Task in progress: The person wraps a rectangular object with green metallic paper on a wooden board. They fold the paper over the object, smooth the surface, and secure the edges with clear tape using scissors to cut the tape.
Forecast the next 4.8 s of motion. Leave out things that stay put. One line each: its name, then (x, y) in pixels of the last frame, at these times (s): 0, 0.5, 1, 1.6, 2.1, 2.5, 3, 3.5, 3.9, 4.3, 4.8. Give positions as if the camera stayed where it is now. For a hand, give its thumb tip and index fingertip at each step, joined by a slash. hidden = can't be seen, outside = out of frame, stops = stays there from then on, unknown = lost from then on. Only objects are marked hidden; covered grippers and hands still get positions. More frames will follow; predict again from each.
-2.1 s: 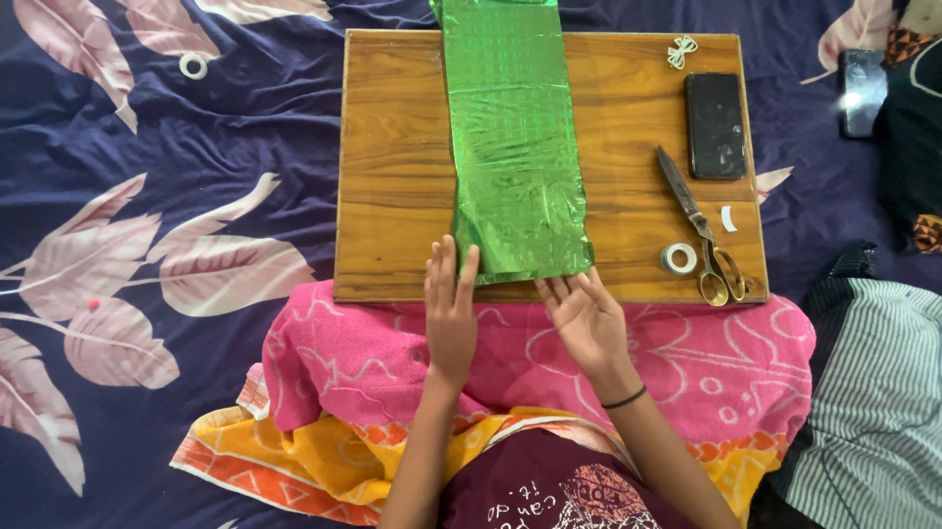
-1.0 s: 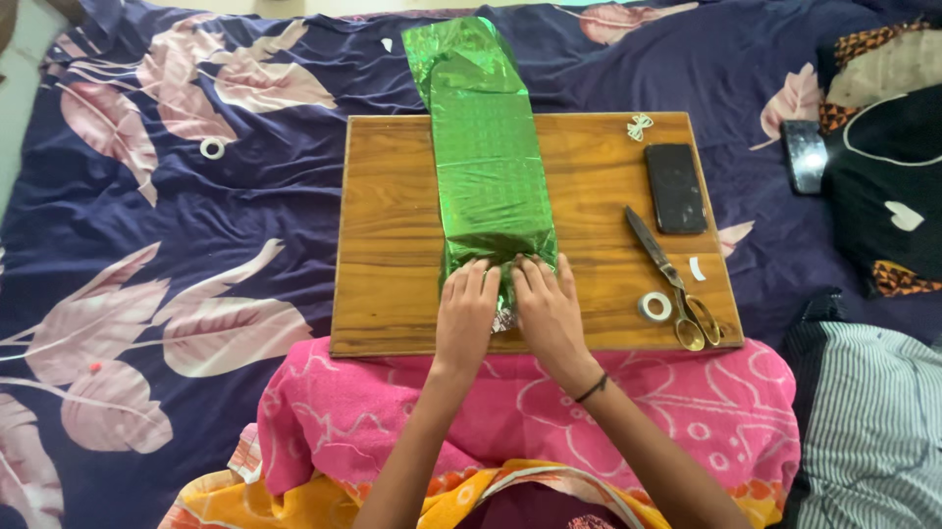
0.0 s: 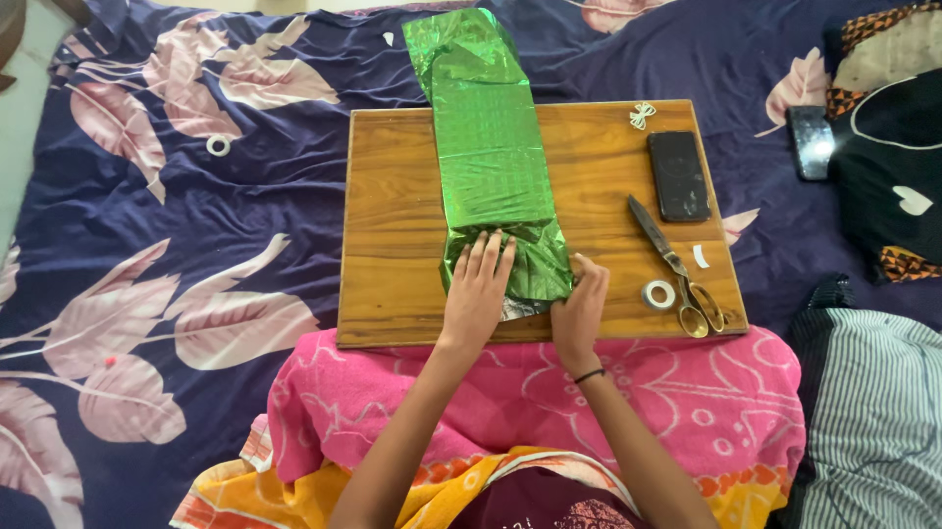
left hand: (492, 278)/(508, 239) (488, 283)/(501, 249) (492, 291)/(495, 281) (479, 282)/(481, 266) (481, 279)/(482, 265) (456, 291)/(469, 265) (457, 268)/(413, 244) (452, 259)/(414, 217) (429, 240)/(416, 202) (495, 315)/(476, 258) (509, 297)/(478, 265)
right hand: (563, 288)/(578, 255) (586, 303)/(584, 269) (533, 274)/(528, 245) (534, 282)/(523, 255) (527, 274)/(519, 253) (537, 284)/(520, 253) (533, 271)/(552, 246) (540, 251)/(556, 237) (539, 252)/(559, 236) (539, 302)/(556, 267) (513, 288)/(524, 261)

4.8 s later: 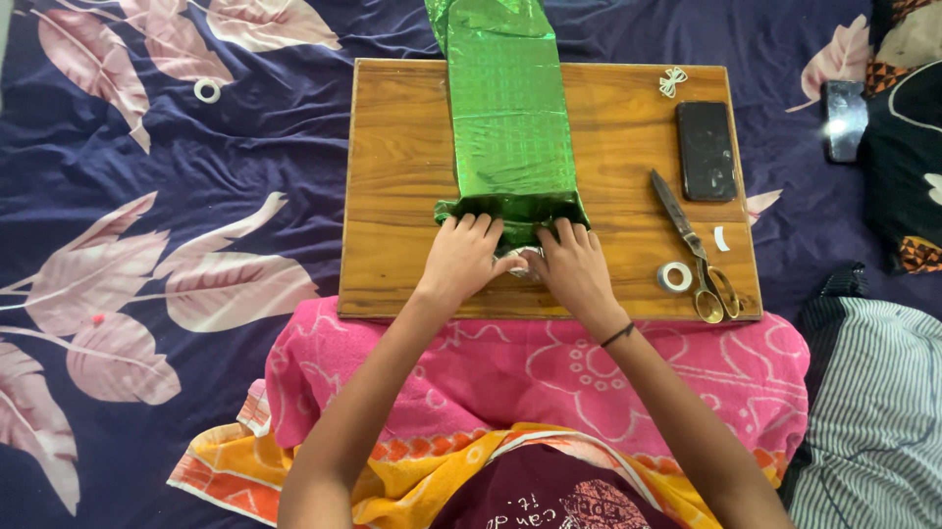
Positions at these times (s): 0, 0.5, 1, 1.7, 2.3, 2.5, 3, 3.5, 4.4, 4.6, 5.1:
green metallic wrapping paper: (509, 125) (519, 130) (497, 133) (493, 132) (495, 130) (490, 122) (501, 97) (503, 85) (503, 102) (503, 105) (504, 112)
left hand: (522, 263)/(490, 228) (496, 312)/(505, 241) (463, 291)/(475, 274) (454, 272)/(467, 255) (460, 277)/(468, 262) (470, 265)/(472, 257) (464, 227)/(470, 211) (459, 210)/(460, 204) (451, 202)/(449, 198) stops
right hand: (528, 254)/(541, 226) (525, 258)/(531, 225) (555, 294)/(552, 253) (561, 262)/(563, 254) (551, 275)/(551, 256) (547, 280)/(550, 252) (566, 225)/(556, 208) (561, 205)/(558, 200) (556, 199)/(557, 197) stops

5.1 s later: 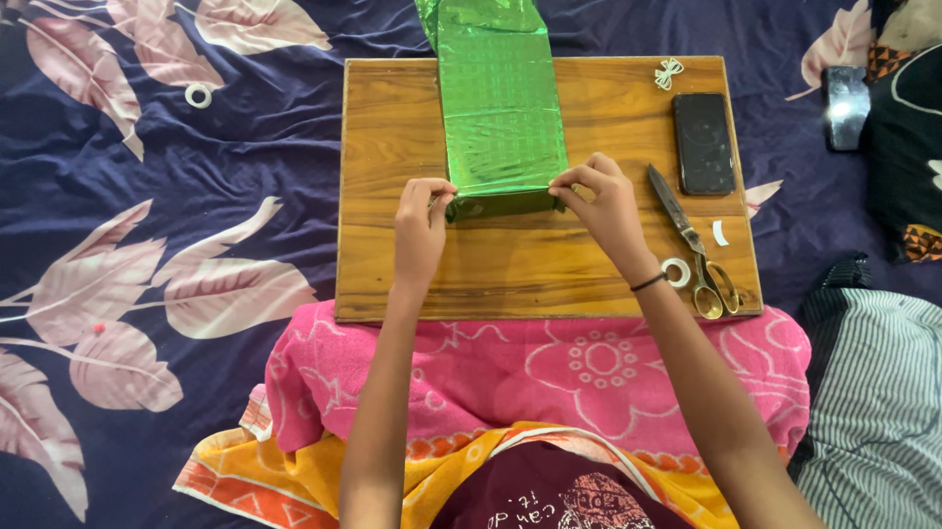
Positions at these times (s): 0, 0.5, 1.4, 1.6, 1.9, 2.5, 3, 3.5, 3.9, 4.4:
green metallic wrapping paper: (500, 112) (492, 131) (500, 166) stops
roll of clear tape: (676, 272) (676, 272) (636, 288) (602, 311) (587, 302) (582, 287) (562, 289) (568, 301) (570, 298) (569, 274)
left hand: (446, 196)/(446, 189) (480, 274)/(487, 253) (590, 323)/(583, 275) (606, 325)/(605, 282) (579, 309)/(578, 280) (577, 305)/(583, 263) (548, 290)/(556, 265) (561, 311)/(564, 278) (565, 281)/(578, 263) (559, 286)/(561, 257)
right hand: (554, 191)/(558, 182) (558, 261)/(548, 241) (639, 309)/(643, 298) (608, 331)/(607, 317) (580, 322)/(592, 307) (598, 279)/(585, 275) (568, 286)/(557, 282) (577, 284)/(564, 285) (577, 280)/(566, 279) (582, 265)/(569, 262)

